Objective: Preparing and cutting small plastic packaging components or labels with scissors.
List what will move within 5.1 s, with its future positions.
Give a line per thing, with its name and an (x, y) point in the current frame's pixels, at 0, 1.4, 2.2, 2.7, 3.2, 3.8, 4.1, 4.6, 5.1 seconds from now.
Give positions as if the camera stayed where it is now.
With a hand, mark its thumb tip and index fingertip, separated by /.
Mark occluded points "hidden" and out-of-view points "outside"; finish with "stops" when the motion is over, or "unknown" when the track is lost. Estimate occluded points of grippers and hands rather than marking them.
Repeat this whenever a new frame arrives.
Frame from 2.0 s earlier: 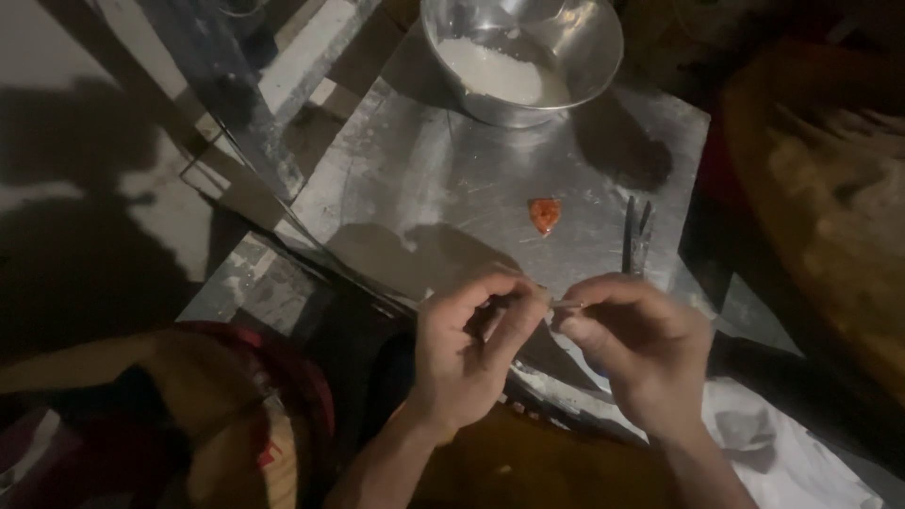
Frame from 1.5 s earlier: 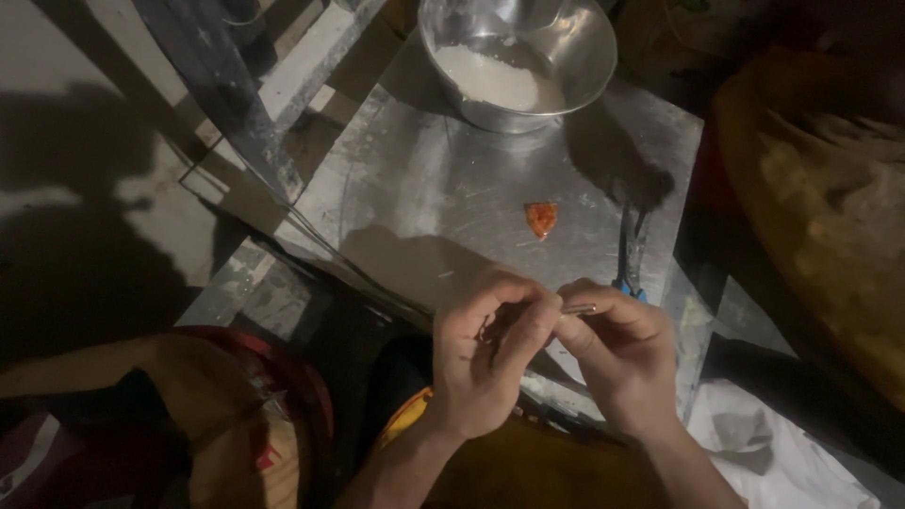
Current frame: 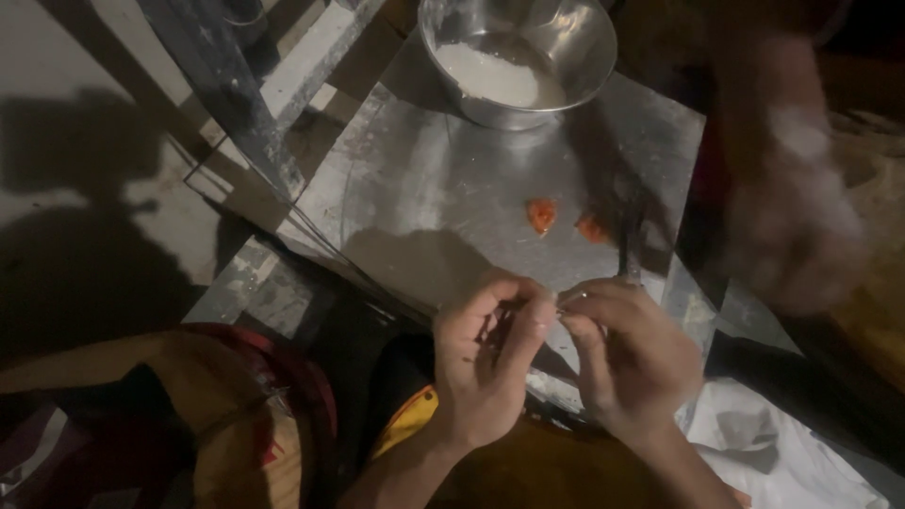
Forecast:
thin black cable with metal tip: (563, 303) (567, 290) (565, 287) (561, 283) (565, 288) (567, 286) (564, 294) (566, 294) (563, 285)
left hand: (544, 304)/(548, 306) (547, 287)/(554, 284) (544, 287)/(552, 281) (540, 284)/(551, 272) (544, 290)/(557, 285) (545, 288)/(558, 287) (544, 292)/(557, 293) (545, 294)/(559, 292) (545, 288)/(558, 283)
right hand: (564, 308)/(577, 304) (569, 304)/(561, 293) (583, 294)/(580, 282) (578, 296)/(574, 282) (557, 307)/(556, 288) (554, 303)/(551, 289) (558, 300)/(563, 296) (557, 303)/(562, 293) (561, 295)/(561, 290)

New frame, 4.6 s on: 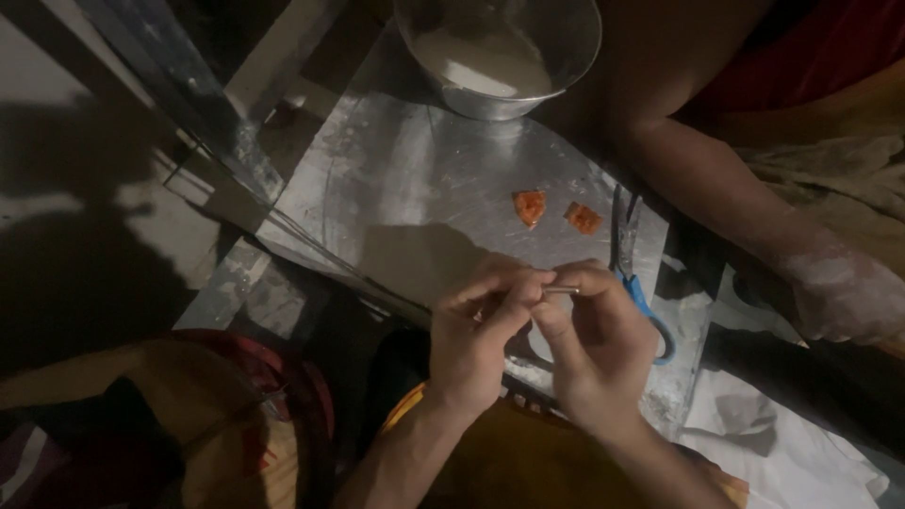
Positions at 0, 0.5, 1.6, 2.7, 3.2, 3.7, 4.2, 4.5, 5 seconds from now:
blue-handled scissors: (626, 274) (626, 274) (624, 279) (592, 330) (642, 353) (613, 299) (613, 334) (601, 331) (579, 307)
thin black cable with metal tip: (554, 288) (552, 279) (537, 276) (553, 298) (553, 314) (542, 300) (532, 274) (493, 249) (461, 242)
left hand: (533, 289)/(548, 287) (533, 284)/(546, 278) (515, 275)/(531, 274) (527, 298)/(540, 291) (523, 356)/(548, 311) (525, 295)/(538, 290) (501, 259)/(521, 252) (461, 239)/(483, 225) (411, 239)/(454, 231)
right hand: (546, 299)/(551, 287) (550, 289)/(550, 284) (623, 279)/(639, 243) (557, 311)/(574, 301) (594, 321)/(591, 309) (574, 316)/(589, 252) (606, 333)/(607, 314) (551, 298)/(563, 288) (538, 281)/(553, 270)

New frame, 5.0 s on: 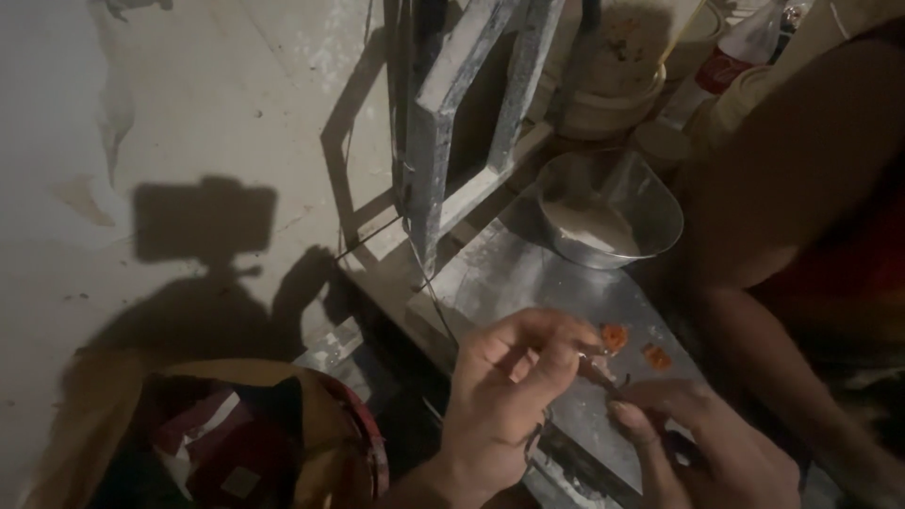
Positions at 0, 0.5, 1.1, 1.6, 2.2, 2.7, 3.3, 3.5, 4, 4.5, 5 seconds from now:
blue-handled scissors: (653, 431) (637, 403) (622, 449) (644, 405) (644, 409) (640, 418) (624, 456) (622, 418) (625, 408) (628, 409) (617, 470)
thin black cable with metal tip: (591, 353) (599, 360) (607, 366) (593, 351) (597, 354) (602, 363) (552, 327) (575, 343) (599, 361) (607, 363) (606, 367)
left hand: (564, 344)/(584, 347) (575, 354)/(596, 358) (581, 357)/(602, 362) (569, 345)/(591, 351) (574, 348)/(594, 355) (579, 354)/(599, 361) (544, 335)/(560, 334) (551, 336)/(569, 339) (578, 353)/(595, 356) (583, 357)/(599, 363) (584, 363)/(600, 374)
right hand: (617, 411)/(630, 405) (654, 424)/(651, 401) (616, 433)/(626, 444) (644, 421)/(655, 410) (647, 421)/(652, 406) (636, 424)/(648, 417) (612, 426)/(616, 439) (621, 421)/(632, 416) (633, 414)/(643, 414) (637, 425)/(645, 414) (605, 434)/(611, 453)

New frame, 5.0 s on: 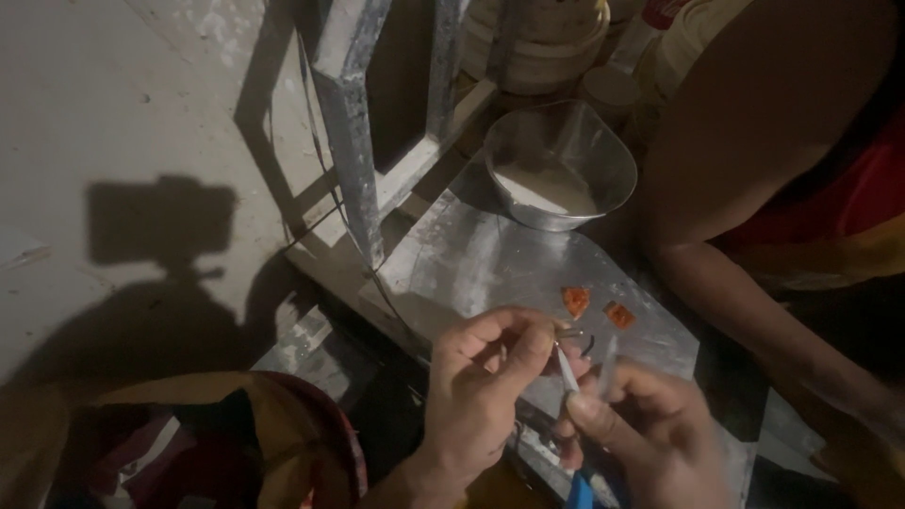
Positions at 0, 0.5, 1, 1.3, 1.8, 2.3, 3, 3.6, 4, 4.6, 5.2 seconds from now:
blue-handled scissors: (588, 431) (579, 380) (588, 370) (587, 370) (590, 397) (581, 440) (581, 386) (595, 425) (581, 440) (584, 401) (585, 381)
left hand: (542, 333)/(561, 341) (527, 325)/(545, 328) (530, 328)/(549, 327) (534, 329)/(552, 330) (545, 342)/(561, 342) (540, 342)/(559, 349) (539, 339)/(557, 343) (541, 341)/(560, 350) (541, 340)/(562, 356) (539, 340)/(556, 341) (548, 343)/(566, 348)
right hand: (574, 397)/(581, 415) (587, 391)/(597, 386) (595, 383)/(608, 378) (593, 382)/(607, 382) (586, 398)/(595, 400) (567, 405)/(579, 426) (586, 392)/(595, 392) (583, 410)/(597, 415) (569, 404)/(577, 429) (587, 405)/(590, 411) (604, 400)/(604, 389)

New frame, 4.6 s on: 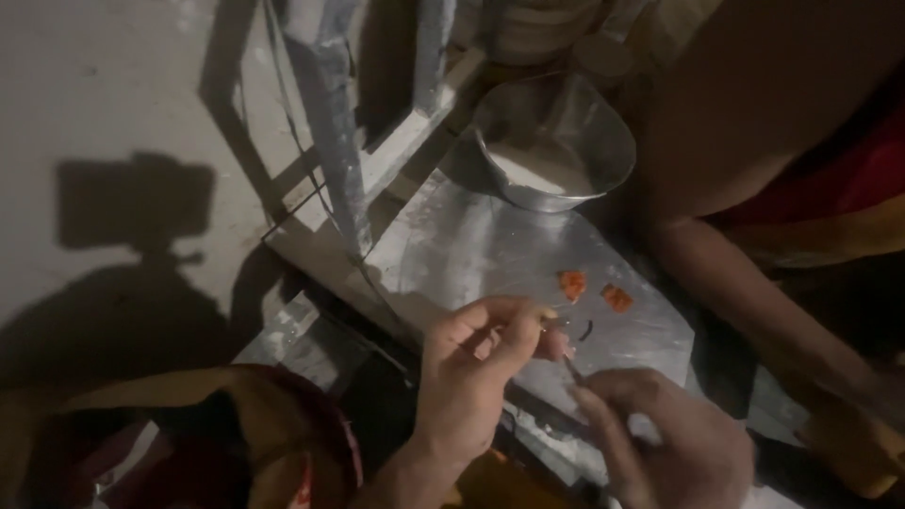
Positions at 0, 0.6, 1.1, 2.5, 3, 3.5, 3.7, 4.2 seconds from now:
blue-handled scissors: (587, 389) (589, 368) (595, 369) (636, 345) (628, 314) stops
thin black cable with metal tip: (553, 322) (570, 329) (574, 332) (550, 276) (562, 271) (586, 286) (587, 287) (594, 307)
left hand: (535, 321)/(553, 321) (546, 325)/(564, 329) (551, 329)/(570, 333) (547, 266)/(558, 267) (553, 272)/(564, 256) (573, 301)/(589, 292) (578, 307)/(590, 296) (582, 341)/(584, 338)
right hand: (585, 387)/(589, 393) (604, 382)/(604, 372) (603, 381)/(611, 374) (620, 290)/(632, 274) (593, 340)/(592, 321) (581, 374)/(584, 348) (585, 368)/(585, 355) (632, 360)/(628, 357)

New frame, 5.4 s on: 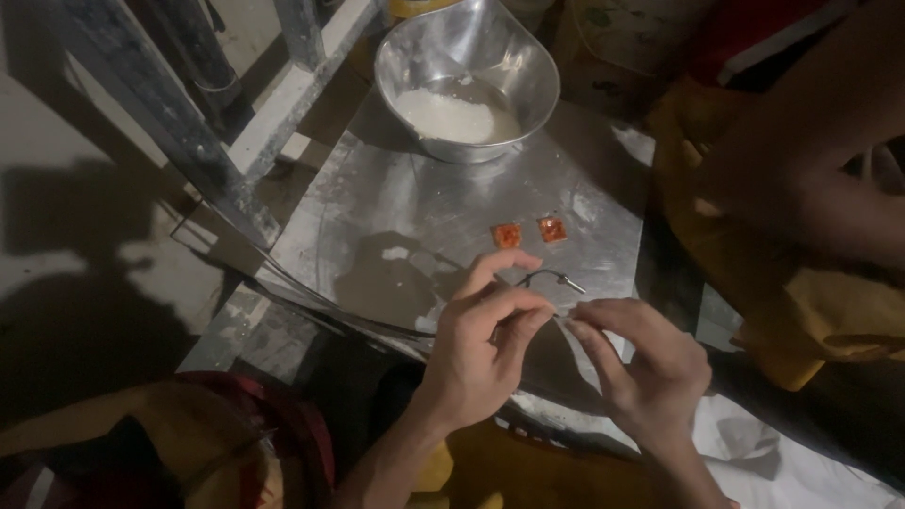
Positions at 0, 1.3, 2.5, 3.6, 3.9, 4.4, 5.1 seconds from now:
thin black cable with metal tip: (560, 280) (535, 240) (478, 217) (482, 221) (497, 224) (485, 223) (505, 266)
left hand: (545, 313)/(543, 309) (531, 293)/(532, 270) (462, 276)/(450, 243) (466, 275)/(457, 239) (477, 281)/(468, 240) (469, 275)/(453, 237) (490, 296)/(491, 286)
right hand: (575, 327)/(583, 311) (571, 315)/(569, 307) (589, 324)/(598, 323) (586, 326)/(594, 323) (584, 325)/(590, 323) (586, 326)/(591, 323) (592, 323)/(593, 309)

